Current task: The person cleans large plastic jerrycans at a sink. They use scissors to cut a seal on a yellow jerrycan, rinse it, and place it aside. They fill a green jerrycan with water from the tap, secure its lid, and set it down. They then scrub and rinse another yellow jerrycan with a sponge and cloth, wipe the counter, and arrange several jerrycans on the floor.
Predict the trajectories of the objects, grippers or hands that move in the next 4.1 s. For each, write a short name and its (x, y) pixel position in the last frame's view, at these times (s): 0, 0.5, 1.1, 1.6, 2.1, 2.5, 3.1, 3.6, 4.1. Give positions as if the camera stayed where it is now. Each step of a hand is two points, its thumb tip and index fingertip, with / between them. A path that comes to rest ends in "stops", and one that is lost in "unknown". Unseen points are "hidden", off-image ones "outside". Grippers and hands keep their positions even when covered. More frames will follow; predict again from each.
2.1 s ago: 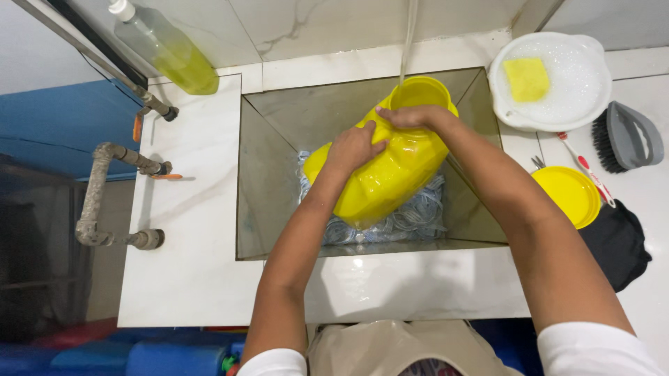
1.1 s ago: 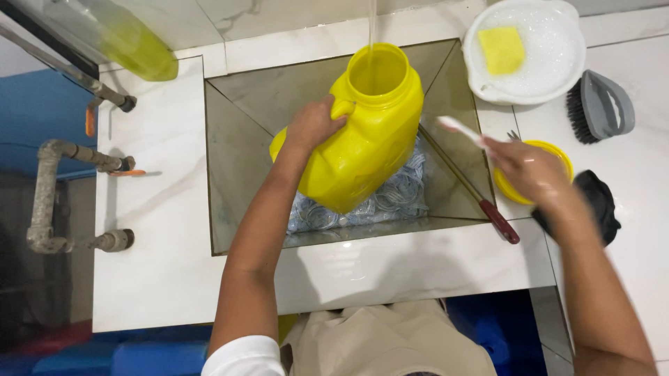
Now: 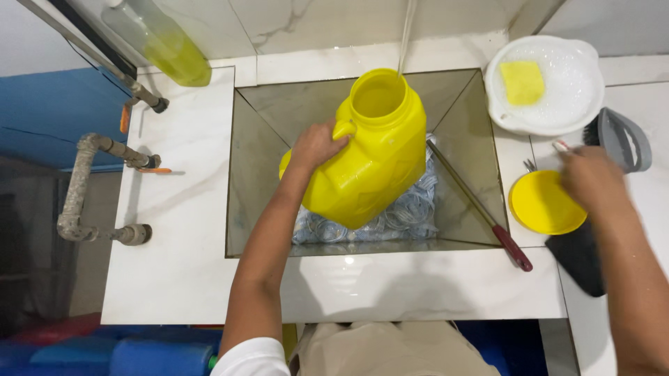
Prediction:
large yellow jerrycan: (361, 155) (354, 159) (385, 163) (373, 161) (331, 104) (293, 72) (302, 116) (364, 112) (376, 99)
red and white toothbrush: (570, 153) (588, 175) stops
left hand: (349, 138)/(336, 128) (325, 137)/(318, 130) (385, 124)/(368, 129) (277, 151)/(283, 155) (251, 167)/(273, 163) (167, 168)/(196, 156) (173, 174)/(197, 163) (242, 11)/outside outside
right hand: (558, 168)/(549, 151) (391, 77)/(385, 90) (390, 117)/(397, 88) (368, 138)/(369, 96) (367, 0)/outside outside (381, 15)/(394, 4) (378, 123)/(378, 117) (398, 125)/(408, 104)

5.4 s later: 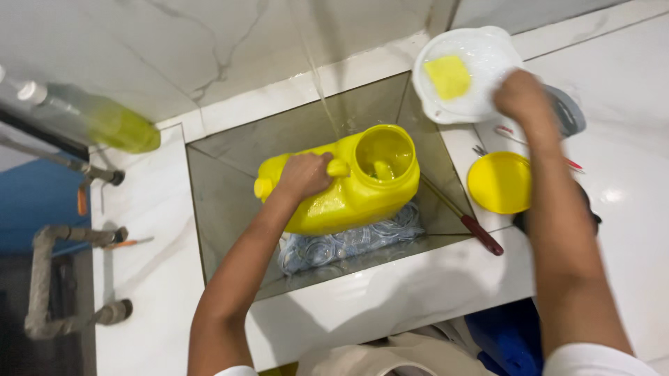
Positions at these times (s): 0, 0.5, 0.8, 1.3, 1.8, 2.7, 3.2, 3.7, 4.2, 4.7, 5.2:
large yellow jerrycan: (343, 186) (268, 215) (241, 215) (251, 174) (249, 166) (233, 176) (231, 193) (275, 213) (308, 203) (307, 209) (319, 204)
gray scrub brush: (561, 111) hidden hidden hidden hidden (355, 155) (353, 109) (350, 58) stops
round yellow lid: (502, 183) (502, 183) (502, 183) (502, 183) (502, 183) (502, 183) (502, 183) (502, 183) (506, 183) (336, 129) (358, 134)
left hand: (330, 174)/(329, 159) (232, 236)/(214, 230) (192, 248)/(168, 251) (147, 261)/(123, 256) (163, 247)/(156, 236) (152, 250)/(145, 240) (146, 270)/(138, 261) (222, 246)/(209, 233) (291, 210)/(287, 198) (290, 214)/(285, 206) (305, 205)/(297, 199)

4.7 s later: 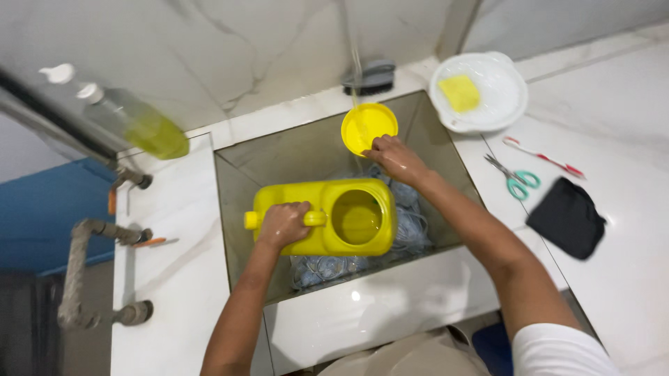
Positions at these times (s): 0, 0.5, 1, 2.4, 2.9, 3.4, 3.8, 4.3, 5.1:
large yellow jerrycan: (324, 217) (335, 213) (360, 201) outside outside outside outside (646, 52) (656, 65)
red and white toothbrush: (544, 158) (544, 158) (544, 158) (544, 158) (544, 158) (544, 158) (544, 158) (544, 158) (480, 174)
round yellow lid: (369, 129) (387, 137) (396, 180) hidden hidden hidden hidden hidden hidden
black cloth: (568, 217) (568, 217) (568, 217) (568, 217) (568, 217) (562, 214) outside outside (546, 107)
left hand: (309, 221)/(304, 213) (323, 212)/(315, 206) (356, 193)/(354, 190) unknown
right hand: (380, 162)/(366, 154) (392, 116)/(396, 101) (390, 179)/(385, 154) (599, 211)/outside (652, 91)/outside (538, 220)/(551, 210) outside outside (508, 125)/(504, 104)

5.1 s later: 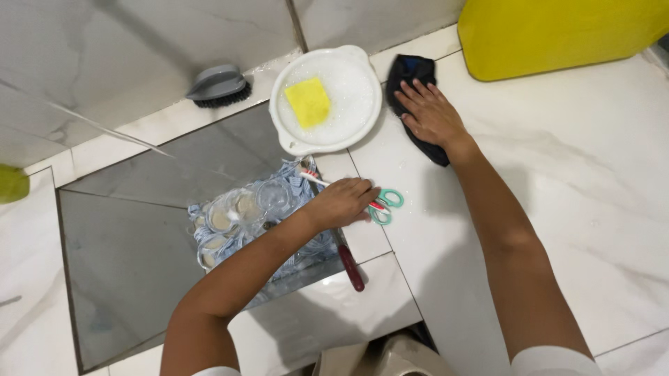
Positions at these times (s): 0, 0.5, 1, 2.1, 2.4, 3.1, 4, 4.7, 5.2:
red and white toothbrush: (347, 192) (334, 201) (392, 169) (384, 167) stops
black cloth: (418, 107) (393, 158) (312, 193) (198, 222) (205, 249) (490, 360) (581, 311) (325, 320) (291, 254)
teal-handled scissors: (378, 205) (368, 207) (423, 172) stops
long metal brush with dark red handle: (337, 235) (337, 235) (337, 235) (337, 235) (337, 235) (337, 235) (337, 235) (337, 235) (283, 223)
left hand: (369, 217)/(379, 190) (354, 204)/(357, 199) (419, 167)/(417, 160) (252, 217)/(253, 219) (237, 230)/(240, 222) (442, 317)/(427, 273) (519, 358)/(533, 339) (280, 330)/(301, 319) (290, 240)/(294, 211)
right hand: (407, 117)/(402, 92) (382, 166)/(375, 140) (312, 194)/(312, 184) (188, 197)/(209, 204) (193, 196)/(208, 188) (562, 304)/(558, 293) (556, 246)/(581, 226) (335, 292)/(350, 262) (317, 202)/(329, 196)

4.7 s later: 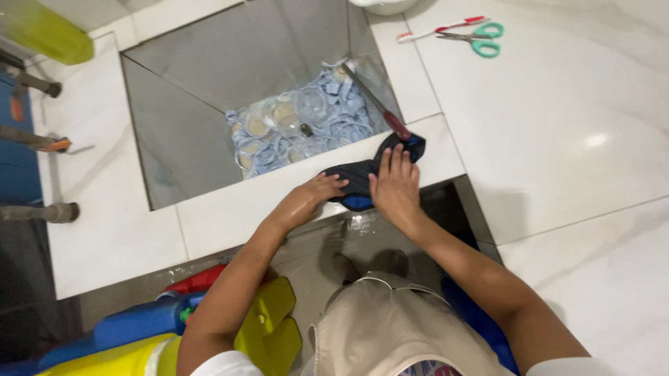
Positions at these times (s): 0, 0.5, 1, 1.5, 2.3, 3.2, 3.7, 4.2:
black cloth: (371, 172) (352, 115) (464, 53) (331, 57) (392, 58) hidden hidden hidden
long metal brush with dark red handle: (375, 102) (334, 97) (376, 108) (376, 108) (376, 108) hidden hidden hidden
left hand: (320, 202)/(340, 193) (331, 127)/(337, 99) (421, 90)/(444, 55) (327, 36)/(349, 34) (367, 69)/(364, 63) (186, 153)/(172, 138) (219, 358)/(205, 368) (211, 340)/(197, 350)
right hand: (371, 175)/(388, 148) (364, 83)/(374, 81) (469, 16)/(484, 5) (312, 38)/(314, 35) outside/(423, 3) (212, 143)/(209, 133) (133, 315)/(132, 307) (104, 320)/(103, 315)

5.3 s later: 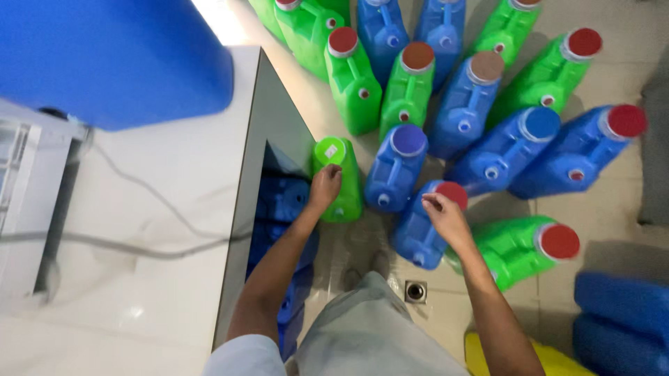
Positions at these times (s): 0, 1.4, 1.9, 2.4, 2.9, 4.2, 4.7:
green jerrycan with red lid: (353, 84) (335, 120) (313, 99) (278, 63) (255, 30) (284, 85) (284, 85)
left hand: (340, 173)/(340, 171) (338, 118)/(343, 122) (313, 99)/(320, 107) (274, 56)/(280, 61) (275, 37)/(255, 29) (346, 188)/(333, 183) (345, 175)/(335, 175)
right hand: (425, 203)/(425, 198) (349, 138)/(346, 116) (329, 127)/(323, 103) (321, 39)/(322, 20) (319, 29)/(317, 11) (340, 230)/(346, 205) (329, 198)/(343, 181)

